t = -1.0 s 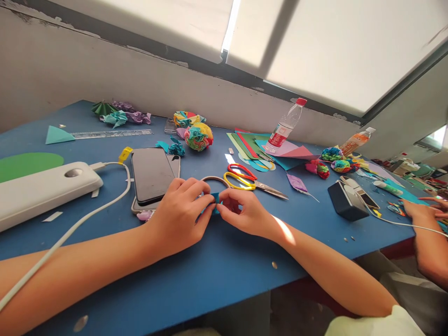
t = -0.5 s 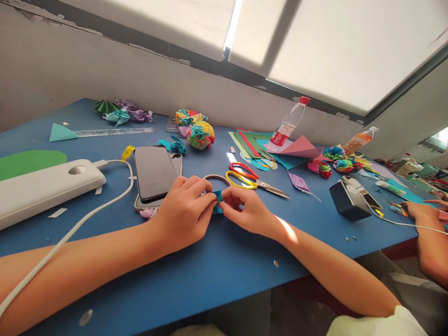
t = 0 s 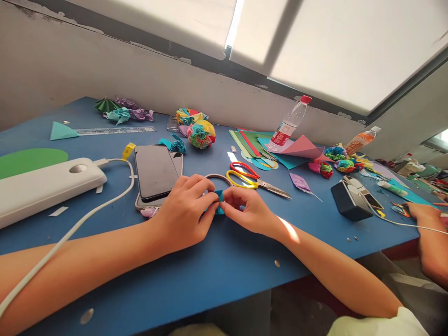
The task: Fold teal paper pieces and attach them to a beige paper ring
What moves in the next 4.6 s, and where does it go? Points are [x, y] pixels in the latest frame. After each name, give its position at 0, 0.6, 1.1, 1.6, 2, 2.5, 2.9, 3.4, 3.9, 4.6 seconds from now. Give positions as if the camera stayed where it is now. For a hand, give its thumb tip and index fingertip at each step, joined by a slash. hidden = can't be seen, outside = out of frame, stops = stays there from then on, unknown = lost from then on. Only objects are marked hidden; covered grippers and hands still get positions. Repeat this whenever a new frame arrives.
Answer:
small folded teal paper: [219, 202] [219, 202] [219, 200] [220, 200] [220, 192] [219, 210] [220, 211] [224, 220] [218, 232] [220, 228]
left hand: [215, 201]/[216, 204] [213, 201]/[216, 204] [213, 198]/[216, 201] [215, 199]/[215, 203] [218, 222]/[215, 227] [218, 197]/[221, 201] [217, 196]/[218, 202] [219, 208]/[216, 216] [210, 222]/[208, 231] [201, 238]/[206, 232]
right hand: [220, 206]/[222, 207] [221, 206]/[223, 207] [222, 205]/[223, 204] [226, 202]/[230, 202] [226, 199]/[230, 199] [224, 204]/[226, 204] [226, 200]/[226, 207] [225, 206]/[228, 213] [220, 221]/[224, 227] [222, 224]/[226, 227]

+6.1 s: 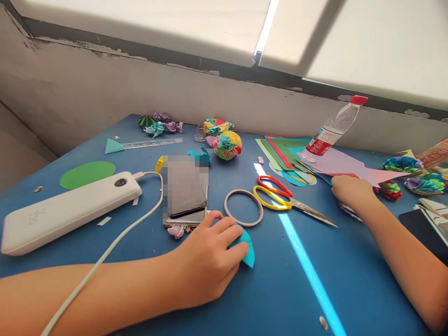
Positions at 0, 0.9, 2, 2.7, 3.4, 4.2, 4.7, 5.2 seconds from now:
small folded teal paper: [244, 246] [248, 248] [237, 236] [238, 236] [242, 234] [248, 237] [248, 239] [250, 241]
thin silver wire: hidden [243, 213] [289, 221] [296, 227] [287, 218] [287, 221] stops
left hand: [241, 253]/[243, 256] [244, 293]/[246, 281] [242, 269]/[246, 254] [240, 253]/[238, 252] [242, 245]/[242, 249] [244, 242]/[250, 248] [244, 242]/[250, 246] [247, 248]/[248, 252]

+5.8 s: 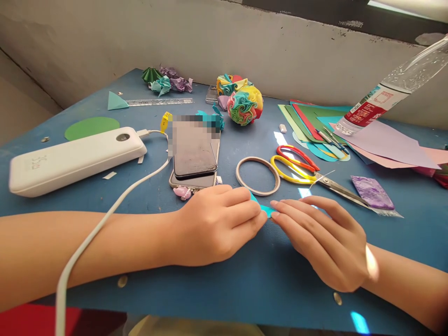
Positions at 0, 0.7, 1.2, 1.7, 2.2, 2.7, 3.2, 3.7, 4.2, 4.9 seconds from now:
thin silver wire: [316, 183] [311, 198] [307, 192] [307, 196] [311, 198] [314, 205] [324, 211] [331, 213] [319, 207] [317, 210]
left hand: [256, 221]/[260, 216] [260, 232]/[260, 225] [262, 234]/[256, 231] [261, 234]/[254, 228] [261, 231]/[256, 225] [264, 234]/[257, 229] [266, 227]/[261, 223] [264, 233]/[265, 224] [270, 236]/[265, 227] [266, 233]/[263, 225]
right hand: [291, 233]/[276, 221] [293, 237]/[279, 228] [291, 238]/[276, 229] [291, 245]/[271, 230] [293, 245]/[272, 226] [286, 249]/[272, 230] [285, 243]/[272, 223] [292, 249]/[274, 227] [286, 247]/[272, 226] [287, 242]/[275, 225]

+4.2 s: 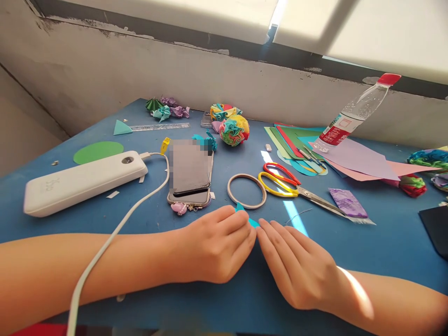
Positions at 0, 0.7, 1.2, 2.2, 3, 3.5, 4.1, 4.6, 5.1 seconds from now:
thin silver wire: [294, 217] [292, 220] [293, 221] hidden hidden [309, 225] [311, 218] [306, 213] [303, 211]
left hand: [254, 243]/[252, 237] [250, 241]/[250, 235] [250, 237]/[248, 234] [249, 227]/[240, 236] [247, 225]/[240, 231] [248, 226]/[240, 234] [249, 228]/[243, 234] [249, 226]/[246, 231] [244, 226]/[246, 233]
right hand: [270, 254]/[258, 236] [270, 249]/[260, 235] [274, 259]/[260, 236] [266, 239]/[260, 232] [268, 237]/[260, 230] [264, 236]/[256, 236] [264, 234]/[256, 236] [263, 235]/[256, 232] [267, 235]/[261, 237]

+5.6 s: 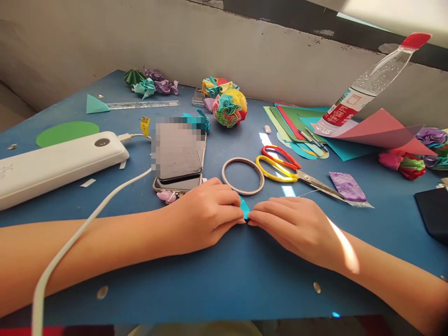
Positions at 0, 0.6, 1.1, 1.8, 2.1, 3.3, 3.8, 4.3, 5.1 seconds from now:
small folded teal paper: [244, 207] [245, 207] [245, 208] [247, 208] [247, 209] [245, 210] [245, 210] [245, 212] [231, 203]
thin silver wire: [302, 195] [303, 198] [298, 195] [283, 202] [283, 201] [296, 202] [294, 203] [290, 198] [296, 210]
left hand: [244, 217]/[240, 222] [244, 219]/[240, 225] [242, 217]/[240, 225] [242, 212]/[242, 217] [243, 215]/[239, 219] [242, 218]/[235, 221] [241, 222]/[237, 222] [245, 228]/[239, 226] [247, 230]/[236, 230]
right hand: [260, 223]/[253, 222] [260, 223]/[253, 222] [256, 220]/[253, 218] [263, 239]/[255, 225] [265, 228]/[254, 221] [263, 225]/[253, 219] [262, 227]/[251, 221] [264, 232]/[253, 226] [265, 232]/[253, 226]

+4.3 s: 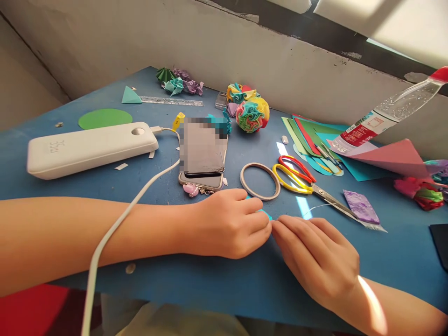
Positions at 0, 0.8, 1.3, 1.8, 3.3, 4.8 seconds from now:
small folded teal paper: [266, 215] [254, 204] [246, 197] [253, 197] [257, 201] [260, 203]
thin silver wire: [314, 208] [320, 220] [332, 220] [324, 223] [286, 196] hidden
left hand: [267, 230]/[259, 227] [271, 232]/[256, 231] [267, 232]/[248, 235] [267, 227]/[252, 229] [251, 209]/[252, 214] [254, 209]/[255, 217]
right hand: [282, 237]/[273, 229] [285, 237]/[274, 230] [284, 245]/[272, 232] [282, 241]/[273, 231] [336, 204]/[314, 209] [268, 221]/[265, 221]

